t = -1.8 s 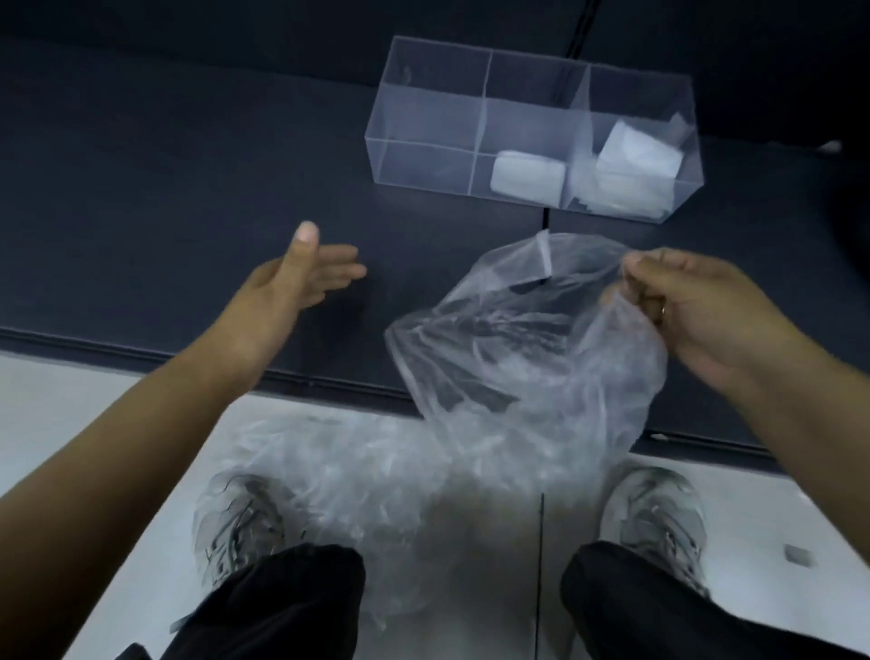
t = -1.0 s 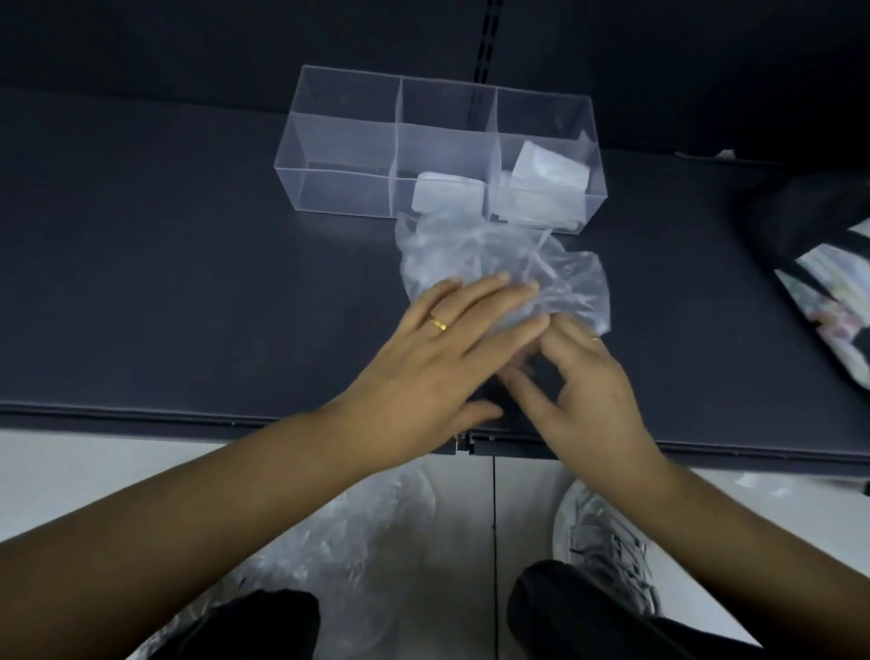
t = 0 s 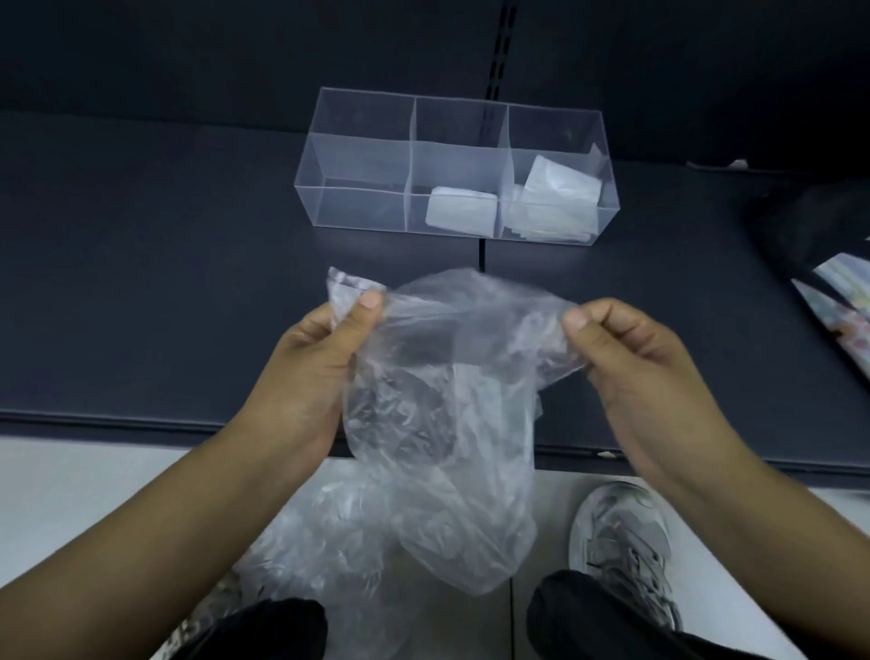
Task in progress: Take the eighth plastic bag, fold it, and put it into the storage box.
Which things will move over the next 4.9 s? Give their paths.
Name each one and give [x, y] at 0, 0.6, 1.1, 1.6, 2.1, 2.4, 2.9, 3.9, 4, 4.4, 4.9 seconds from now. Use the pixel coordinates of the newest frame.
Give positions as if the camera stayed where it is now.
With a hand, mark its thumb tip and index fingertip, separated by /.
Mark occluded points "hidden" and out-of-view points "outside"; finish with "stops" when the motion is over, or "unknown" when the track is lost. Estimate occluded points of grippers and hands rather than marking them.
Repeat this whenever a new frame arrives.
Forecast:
translucent plastic bag: [451, 408] [454, 455] [371, 413] [364, 384] [405, 350] [412, 354] [427, 348] [438, 354] [439, 355] [430, 349] [414, 371]
left hand: [377, 293]/[400, 311] [436, 297]/[408, 275] [322, 249]/[328, 287] [295, 271]/[299, 294] [264, 294]/[277, 321] [317, 383]/[317, 351] [358, 402]/[325, 347] [362, 338]/[336, 280] [352, 370]/[341, 314] [344, 457]/[360, 431] [287, 428]/[308, 435]
right hand: [570, 318]/[560, 344] [503, 281]/[507, 309] [530, 439]/[534, 451] [569, 293]/[582, 322] [589, 323]/[571, 359] [557, 412]/[550, 419] [636, 401]/[633, 399] [581, 311]/[608, 273] [581, 316]/[610, 273] [397, 486]/[390, 428] [583, 450]/[579, 455]

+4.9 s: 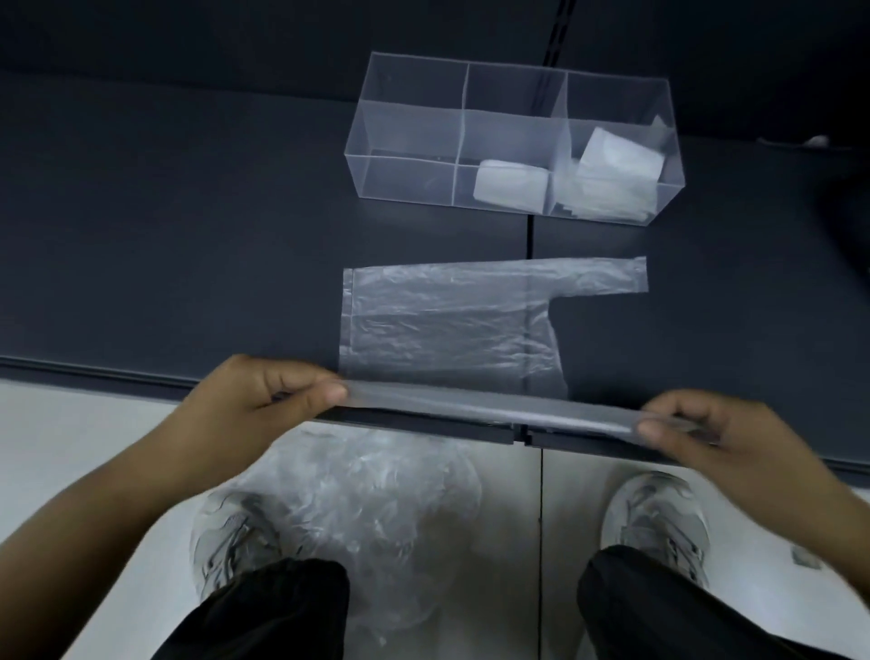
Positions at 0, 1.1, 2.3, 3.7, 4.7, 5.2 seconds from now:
translucent plastic bag: [459, 347] [468, 309] [468, 310] [471, 298] [499, 301] [499, 301]
left hand: [341, 393]/[359, 403] [431, 317]/[419, 270] [452, 382]/[447, 311] [358, 285]/[370, 276] [453, 360]/[440, 295] [449, 359]/[443, 295]
right hand: [637, 435]/[631, 440] [632, 276]/[642, 276] [556, 363]/[559, 353] [529, 291]/[536, 297] [595, 340]/[626, 273] [626, 296]/[643, 300]

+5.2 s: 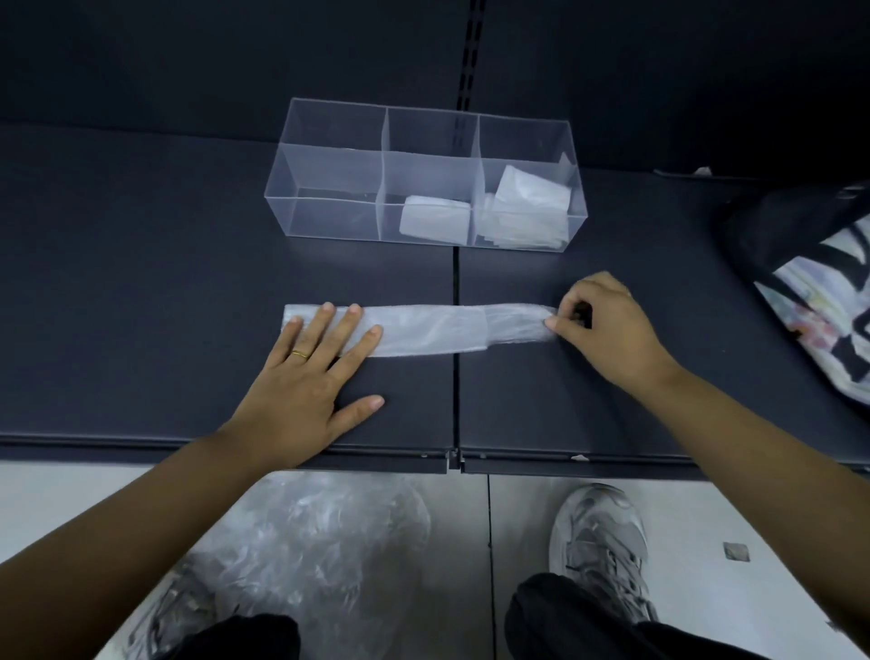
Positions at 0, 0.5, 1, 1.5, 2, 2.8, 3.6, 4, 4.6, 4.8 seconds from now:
translucent plastic bag: [432, 329] [438, 377] [428, 356] [426, 376] [410, 345] [410, 349] [403, 348] [392, 365] [406, 229] [429, 187]
left hand: [379, 393]/[373, 329] [540, 478]/[526, 369] [441, 329]/[469, 326] [405, 339]/[407, 313] [430, 363]/[445, 352] [403, 354]/[388, 304] [421, 378]/[366, 304] [417, 386]/[345, 326] [334, 315]/[336, 322] [345, 370]/[340, 376]
right hand: [548, 319]/[562, 322] [560, 453]/[537, 420] [462, 391]/[456, 387] [464, 398]/[472, 380] [480, 347]/[480, 306] [414, 341]/[424, 345] [424, 350]/[439, 342] [408, 363]/[417, 343] [433, 214]/[447, 213] [447, 180]/[461, 177]

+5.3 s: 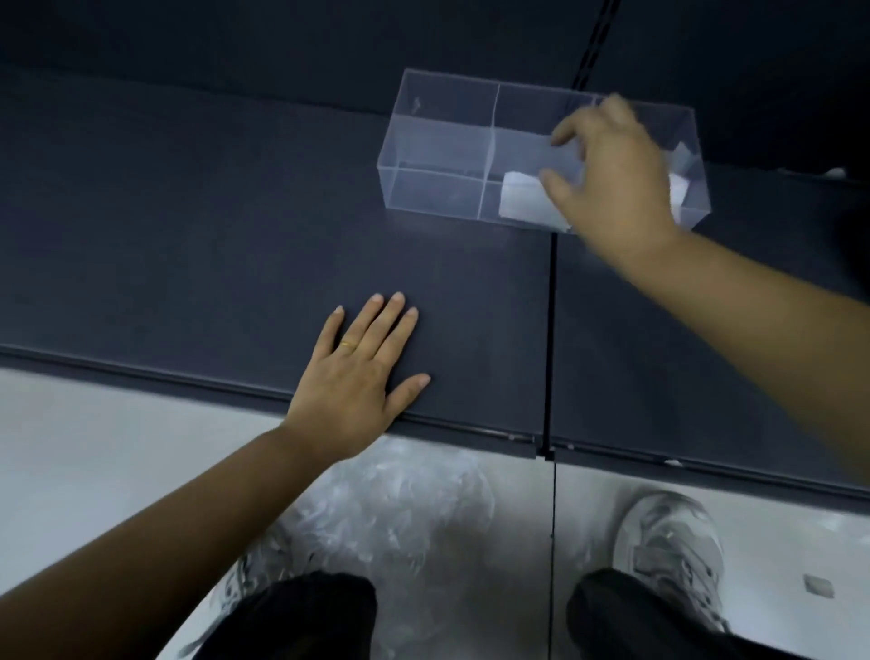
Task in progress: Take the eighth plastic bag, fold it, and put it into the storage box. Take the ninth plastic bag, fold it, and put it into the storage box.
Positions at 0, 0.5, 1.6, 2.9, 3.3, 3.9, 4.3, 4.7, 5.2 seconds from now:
translucent plastic bag: hidden hidden [531, 327] [508, 402] [449, 380] [431, 337] [451, 319] [458, 326] [474, 338]
left hand: [423, 371]/[406, 313] [419, 373]/[406, 312] [497, 379]/[462, 238] [503, 279]/[447, 221] [461, 249]/[449, 283] [374, 218]/[369, 263] [342, 236]/[352, 274] [348, 364]/[346, 376] [373, 410]/[370, 424]
right hand: [543, 171]/[553, 148] [395, 581]/[371, 497] [576, 416]/[591, 354] [588, 269]/[591, 281] [615, 299]/[575, 293] [659, 272]/[659, 304] [638, 309]/[615, 315] [606, 461]/[603, 452] [681, 401]/[689, 389]

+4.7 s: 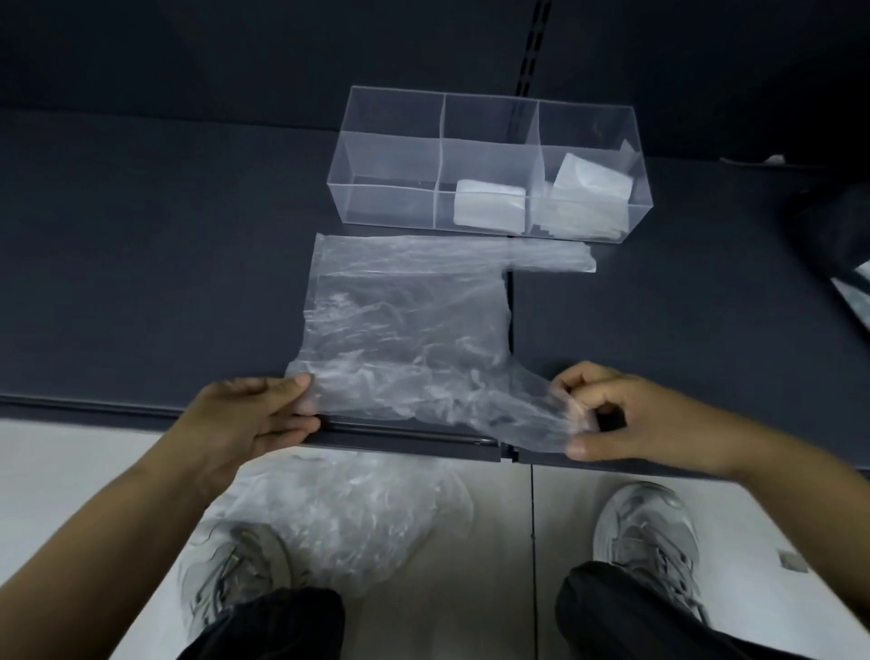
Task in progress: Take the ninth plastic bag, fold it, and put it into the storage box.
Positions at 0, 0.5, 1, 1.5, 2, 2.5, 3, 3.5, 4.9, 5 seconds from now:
translucent plastic bag: [415, 333] [436, 343] [460, 338] [452, 357] [445, 352] [439, 350] [408, 367] [409, 336] stops
left hand: [309, 379]/[311, 390] [340, 423]/[338, 437] [393, 366]/[375, 327] [397, 392]/[372, 323] [381, 345]/[351, 281] [352, 442]/[392, 416] [322, 436]/[339, 446] [303, 311]/[302, 335] [355, 388]/[309, 312] [351, 392]/[301, 306]
right hand: [563, 455]/[563, 446] [640, 389]/[647, 377] [404, 384]/[395, 330] [563, 369]/[601, 313] [506, 307]/[526, 256] [405, 522]/[403, 420] [585, 422]/[582, 431] [570, 280]/[573, 296] [477, 340]/[485, 278] [489, 346]/[499, 279]

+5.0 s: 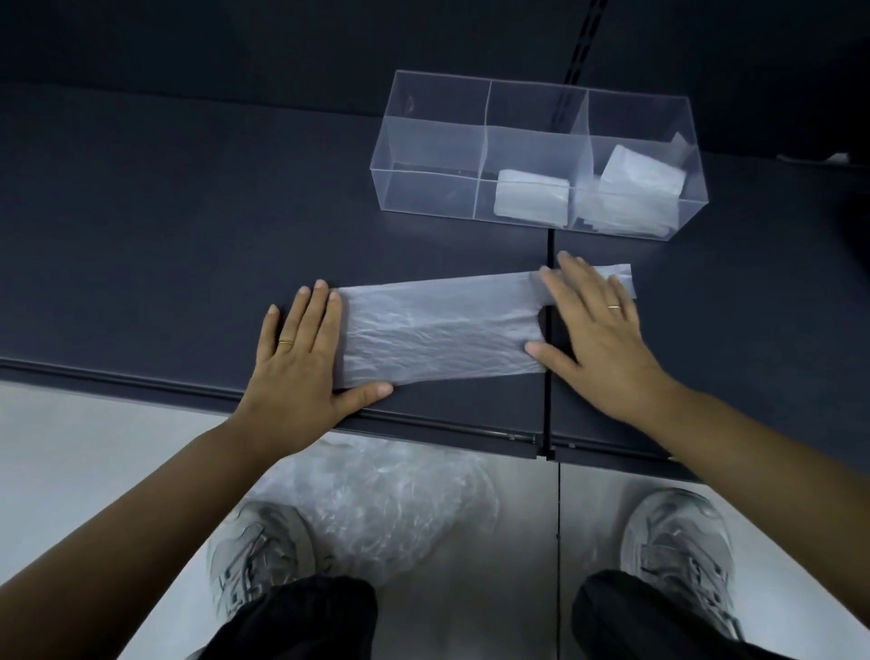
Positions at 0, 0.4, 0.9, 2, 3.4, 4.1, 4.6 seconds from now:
translucent plastic bag: [442, 327] [457, 321] [451, 313] [451, 302] [498, 357] [470, 359] [459, 345]
left hand: [388, 380]/[339, 292] [464, 405]/[447, 331] [428, 356]/[434, 339] [428, 364]/[400, 298] [608, 456]/[594, 344] [447, 316]/[459, 326] [527, 415]/[512, 353]
right hand: [527, 341]/[540, 272] [533, 356]/[536, 361] [471, 381]/[468, 311] [470, 316]/[460, 258] [629, 423]/[618, 395] [518, 383]/[516, 387] [517, 389]/[521, 380]

